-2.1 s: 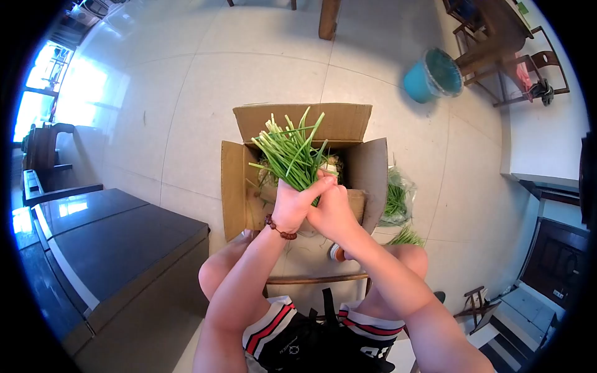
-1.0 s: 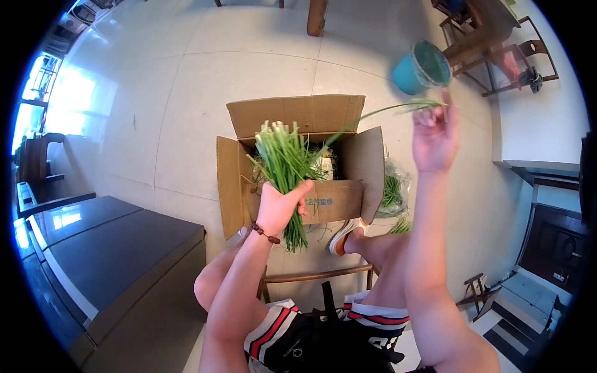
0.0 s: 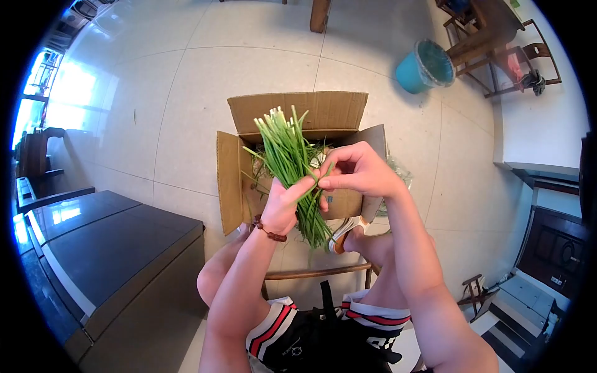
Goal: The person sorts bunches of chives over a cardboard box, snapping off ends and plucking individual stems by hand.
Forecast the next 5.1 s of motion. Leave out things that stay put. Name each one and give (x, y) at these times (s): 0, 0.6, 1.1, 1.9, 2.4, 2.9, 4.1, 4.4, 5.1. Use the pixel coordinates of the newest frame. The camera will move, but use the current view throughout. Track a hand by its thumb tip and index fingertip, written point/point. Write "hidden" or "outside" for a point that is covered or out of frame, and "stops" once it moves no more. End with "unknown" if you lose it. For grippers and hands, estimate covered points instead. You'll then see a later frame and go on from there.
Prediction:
bunch of green chives: (294, 172) (307, 168) (313, 171) (320, 171) (314, 167) (322, 170) (297, 158) (301, 159) (337, 158)
left hand: (312, 174)/(319, 173) (332, 189)/(334, 181) (334, 192)/(336, 185) (343, 190)/(344, 184) (335, 177)/(334, 172) (344, 182)/(342, 180) (325, 161)/(326, 162) (328, 166)/(330, 167) (340, 183)/(323, 158)
right hand: (323, 183)/(322, 179) (335, 160)/(334, 145) (342, 159)/(344, 152) (380, 119)/(380, 117) (338, 175)/(342, 168) (354, 140)/(358, 138) (326, 153)/(312, 152) (340, 138)/(328, 133) (319, 157)/(317, 142)

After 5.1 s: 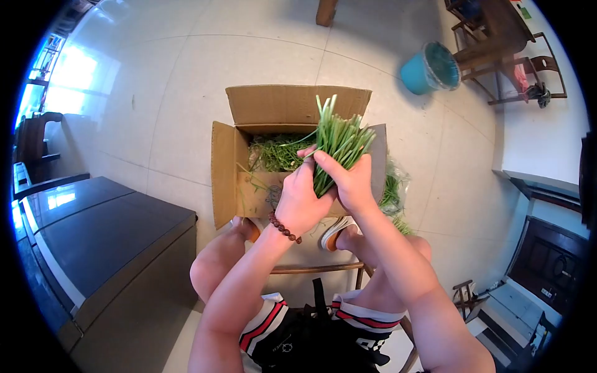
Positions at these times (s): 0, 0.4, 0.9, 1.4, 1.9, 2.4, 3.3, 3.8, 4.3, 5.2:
bunch of green chives: (336, 157) (352, 160) (338, 168) (335, 172) (335, 173) (337, 171) (340, 167) (329, 166) (334, 172) (463, 204)
left hand: (338, 183)/(321, 156) (302, 154)/(301, 152) (314, 161)/(310, 140) (302, 156)/(305, 142) (301, 145)/(305, 139) (203, 120)/(211, 112) (310, 153)/(313, 144) (305, 150)/(306, 144) (295, 135)/(300, 131) (344, 166)/(357, 156)
right hand: (318, 155)/(316, 139) (346, 149)/(334, 123) (313, 173)/(313, 153) (321, 159)/(306, 152) (317, 164)/(308, 158) (320, 161)/(318, 161) (322, 156)/(315, 146) (306, 161)/(308, 153) (321, 171)/(322, 153) (539, 219)/(543, 197)

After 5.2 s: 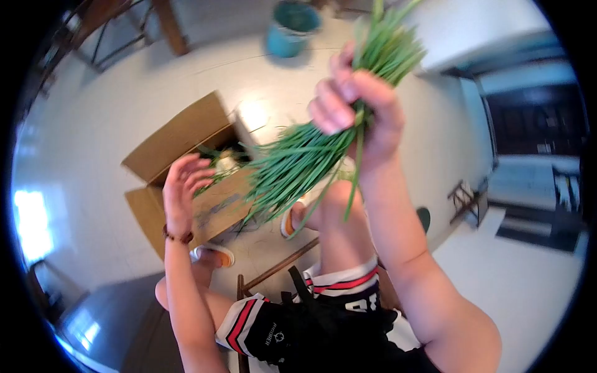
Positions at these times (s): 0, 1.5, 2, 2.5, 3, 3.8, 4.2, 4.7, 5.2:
bunch of green chives: (345, 126) (352, 199) (349, 194) stops
left hand: (169, 178)/(196, 158) (376, 201)/(367, 193) (434, 198)/(424, 193) (403, 187)/(393, 185) (320, 168)/(312, 167) (311, 152)/(304, 151) (316, 149)/(309, 149) (323, 148)/(317, 149) (320, 147)/(315, 149)
right hand: (363, 78)/(348, 50) (386, 206)/(390, 207) (419, 196)/(402, 196) (394, 204)/(396, 192) (315, 166)/(316, 154) (288, 152)/(291, 141) (296, 151)/(296, 141) (300, 146)/(303, 137) (292, 153)/(291, 143)

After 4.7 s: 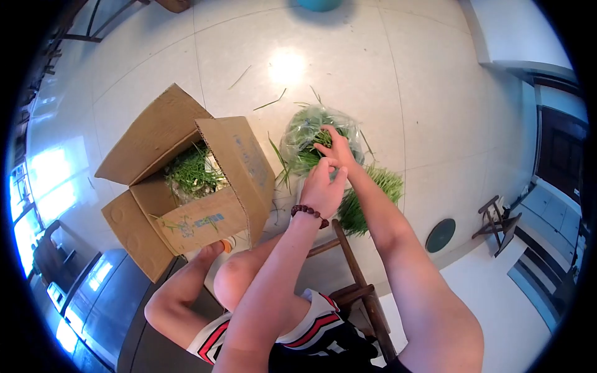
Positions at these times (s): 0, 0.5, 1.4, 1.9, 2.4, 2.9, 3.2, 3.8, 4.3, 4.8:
bunch of green chives: (323, 143) (310, 146) (309, 150) (318, 154) (353, 154) (372, 155) (379, 158) (534, 225) hidden hidden
left hand: (341, 170)/(333, 165) (337, 168)/(331, 165) (341, 167)/(336, 168) (341, 166)/(335, 165) (333, 170)/(328, 166) (360, 167)/(356, 150) (360, 164)/(359, 152) (443, 193)/(437, 182) unknown
right hand: (316, 145)/(323, 132) (306, 148)/(307, 133) (306, 160)/(306, 141) (319, 159)/(318, 144) (354, 163)/(353, 148) (369, 166)/(367, 151) (366, 162)/(362, 145) (573, 205)/(569, 201) unknown

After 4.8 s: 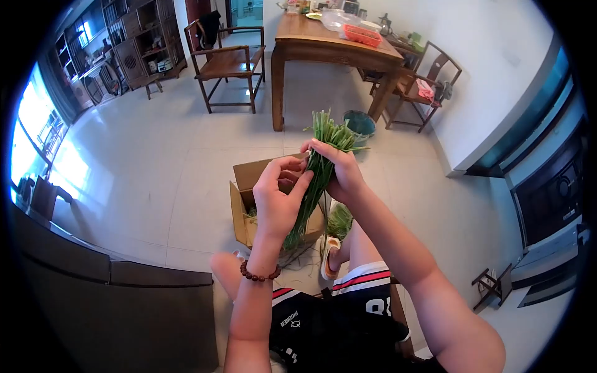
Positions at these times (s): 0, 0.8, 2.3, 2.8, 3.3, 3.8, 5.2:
bunch of green chives: (319, 173) (287, 161) (283, 163) (288, 162) (290, 162) (290, 162) (303, 169)
left hand: (308, 174)/(301, 162) (254, 160)/(257, 160) (252, 156)/(252, 158) (263, 155)/(263, 158) (272, 156)/(272, 159) (268, 160)/(267, 162) (225, 152)/(227, 152)
right hand: (317, 140)/(307, 149) (280, 149)/(280, 152) (276, 164)/(277, 160) (281, 163)/(281, 158) (282, 163)/(281, 158) (282, 163)/(282, 159) (293, 166)/(295, 163)

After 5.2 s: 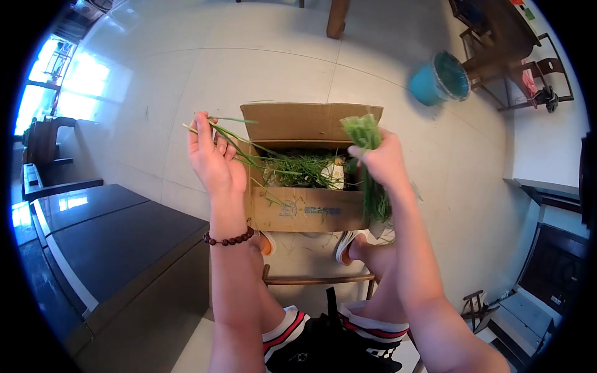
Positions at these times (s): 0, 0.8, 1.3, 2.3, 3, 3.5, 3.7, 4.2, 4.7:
bunch of green chives: (370, 160) (341, 158) (362, 152) (339, 163) (340, 166) (332, 161) (332, 162) (368, 157) (320, 164)
few loose chive stems: (233, 142) (288, 169) (286, 168) (304, 158) (302, 162) (301, 158) (300, 157) (234, 161) (276, 179)
left hand: (201, 116)/(208, 113) (312, 144)/(311, 139) (292, 139)/(299, 142) (336, 153)/(332, 149) (332, 149)/(329, 146) (333, 151)/(329, 143) (331, 151)/(328, 144) (206, 121)/(211, 116) (286, 137)/(289, 140)
right hand: (352, 150)/(358, 137) (324, 153)/(324, 140) (346, 135)/(353, 133) (326, 155)/(326, 145) (318, 157)/(320, 145) (328, 159)/(329, 150) (322, 161)/(329, 151) (351, 142)/(357, 129) (299, 157)/(306, 148)

